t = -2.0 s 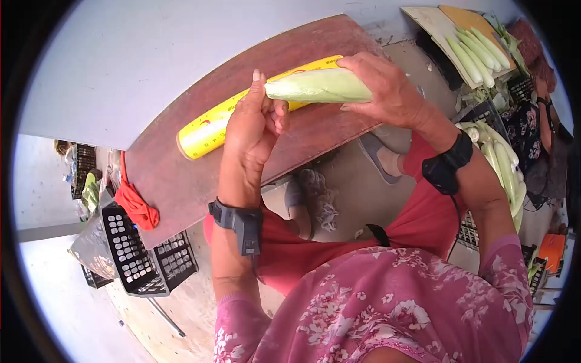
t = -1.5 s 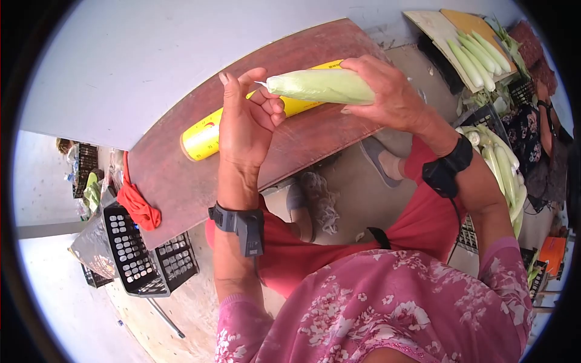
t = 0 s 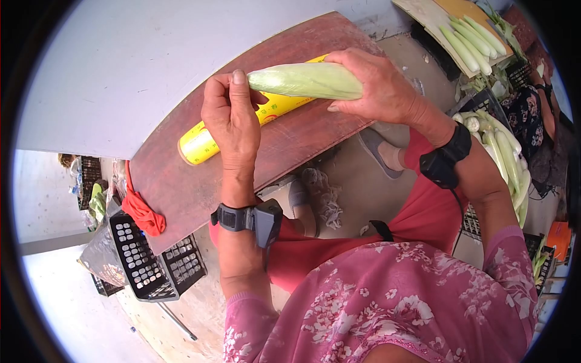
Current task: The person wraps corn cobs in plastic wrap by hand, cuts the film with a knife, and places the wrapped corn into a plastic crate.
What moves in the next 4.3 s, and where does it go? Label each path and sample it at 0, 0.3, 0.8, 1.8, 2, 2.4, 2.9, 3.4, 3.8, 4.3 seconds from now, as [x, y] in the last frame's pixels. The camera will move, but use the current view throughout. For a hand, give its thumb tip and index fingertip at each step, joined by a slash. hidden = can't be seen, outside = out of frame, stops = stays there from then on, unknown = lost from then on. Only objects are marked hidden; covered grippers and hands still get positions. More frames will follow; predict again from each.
wrapped corn cob: [307, 80] [310, 79] [312, 86] [285, 108] [284, 107] [282, 109] [273, 111] [293, 105] [299, 105] [326, 90]
left hand: [239, 70]/[248, 87] [239, 69]/[257, 89] [239, 69]/[287, 85] [223, 82]/[257, 80] [217, 87]/[253, 80] [195, 82]/[258, 78] [192, 79]/[237, 79] [233, 60]/[268, 70] [255, 52]/[269, 55] [307, 30]/[324, 26]
right hand: [337, 102]/[329, 60] [344, 93]/[333, 54] [342, 108]/[331, 66] [314, 137]/[305, 97] [311, 146]/[311, 87] [314, 157]/[306, 125] [304, 144]/[302, 97] [312, 148]/[311, 127] [319, 135]/[306, 128] [335, 132]/[332, 105]

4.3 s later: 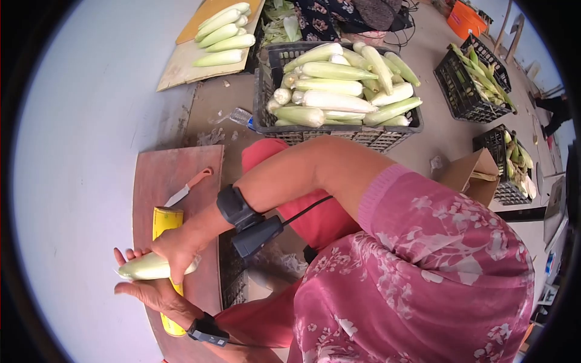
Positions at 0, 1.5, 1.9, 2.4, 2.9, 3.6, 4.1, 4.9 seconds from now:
wrapped corn cob: [156, 266] [391, 62] [392, 64] [392, 64] [392, 64] hidden hidden hidden
left hand: [113, 281]/[117, 246] [157, 245]/[162, 240] [159, 249]/[167, 244] [165, 256]/[172, 251] [159, 274]/[163, 267] outside outside outside
right hand: [179, 284]/[170, 263] [390, 67]/[398, 59] [388, 69]/[399, 54] [371, 139]/[371, 125] [374, 138]/[371, 124] [199, 166]/[194, 163] [197, 262]/[187, 263] [196, 238]/[189, 236]

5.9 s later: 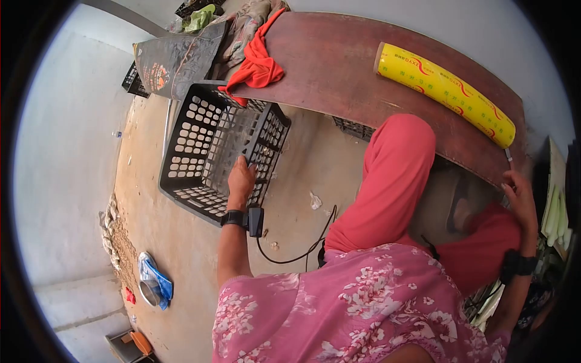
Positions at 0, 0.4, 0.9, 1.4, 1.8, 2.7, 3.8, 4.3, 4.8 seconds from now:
empty black plastic crate: [225, 150] [215, 152] [223, 168] [234, 169] [234, 169] [234, 169] [243, 177] [251, 175] [251, 175]
red cloth: [256, 69] [256, 69] [256, 69] [251, 76] [250, 55] [282, 40] stops
left hand: [253, 165]/[244, 163] [226, 170]/[219, 170] [245, 209]/[236, 205] [240, 101]/[227, 101] [237, 41]/[236, 39] [333, 103]/[340, 108] [266, 172]/[253, 186] [312, 127]/[299, 116] [420, 59]/[417, 44]
right hand: [506, 187]/[507, 179] [489, 183]/[491, 174] [479, 174]/[480, 162] [492, 177]/[493, 166] [493, 174]/[495, 164] [488, 193]/[488, 181] [493, 187]/[494, 176] [512, 136]/[514, 124] [490, 135]/[491, 115]

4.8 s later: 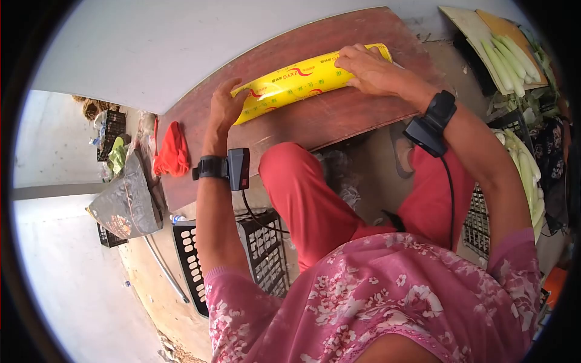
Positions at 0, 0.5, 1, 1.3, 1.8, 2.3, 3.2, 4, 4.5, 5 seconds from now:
yellow plastic wrap roll: [307, 79] [305, 83] [318, 80] [318, 82] [315, 82] [312, 83] [310, 85] [310, 83] [309, 80] [313, 79]
left hand: [247, 90]/[238, 79] [246, 89]/[243, 89] [247, 94]/[246, 88] [245, 93]/[244, 87] [248, 97]/[246, 87] [258, 98]/[256, 88] [261, 94]/[260, 90] [265, 96]/[260, 87] [263, 93]/[257, 86] [265, 92]/[262, 88]
right hand: [354, 82]/[340, 65] [303, 95]/[293, 87] [270, 85]/[274, 80] [277, 85]/[277, 81] [272, 87]/[275, 82] [270, 88]/[270, 85] [311, 97]/[291, 69] [310, 95]/[291, 69] [296, 93]/[282, 76] [277, 85]/[273, 81]

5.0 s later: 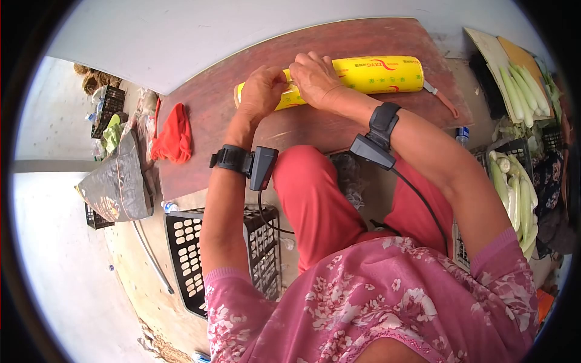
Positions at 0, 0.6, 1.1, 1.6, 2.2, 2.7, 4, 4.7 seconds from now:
yellow plastic wrap roll: [329, 78] [327, 78] [327, 76] [327, 76] [327, 76] [329, 76] [323, 63] [320, 60]
left hand: [286, 86]/[282, 80] [286, 88]/[286, 81] [283, 96]/[283, 90] [258, 90]/[254, 87] [254, 100]/[248, 96] [247, 88]/[243, 86] [231, 69]/[228, 68] [231, 101]/[229, 100]
right hand: [299, 80]/[295, 76] [300, 83]/[296, 78] [293, 92]/[293, 86] [290, 89]/[294, 89] [310, 81]/[312, 77] [308, 67]/[314, 66] [309, 54]/[315, 51] [317, 88]/[319, 83]

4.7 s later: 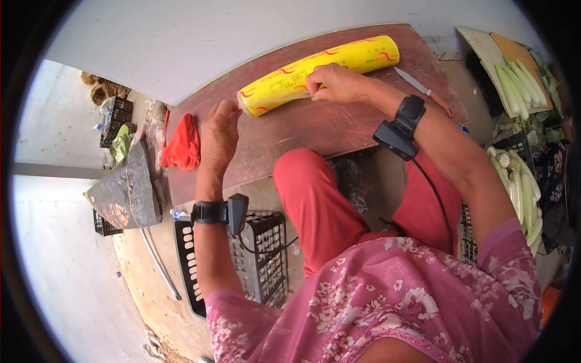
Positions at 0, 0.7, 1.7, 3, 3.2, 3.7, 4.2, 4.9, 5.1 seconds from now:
yellow plastic wrap roll: [316, 71] [318, 74] [324, 84] [331, 92] [330, 85] [326, 76] [324, 74] [322, 70] [322, 68]
left hand: [236, 112]/[233, 110] [266, 148]/[265, 146] [281, 183]/[280, 171] [267, 138]/[249, 116] [293, 133]/[272, 99] [269, 103]/[253, 83] [268, 97]/[250, 98] [267, 99]/[247, 91] [267, 97]/[250, 96]
right hand: [315, 97]/[317, 92] [328, 118]/[328, 112] [342, 131]/[338, 132] [340, 135]/[343, 135] [337, 136]/[337, 135] [336, 143]/[334, 142] [334, 145]/[334, 143] stops

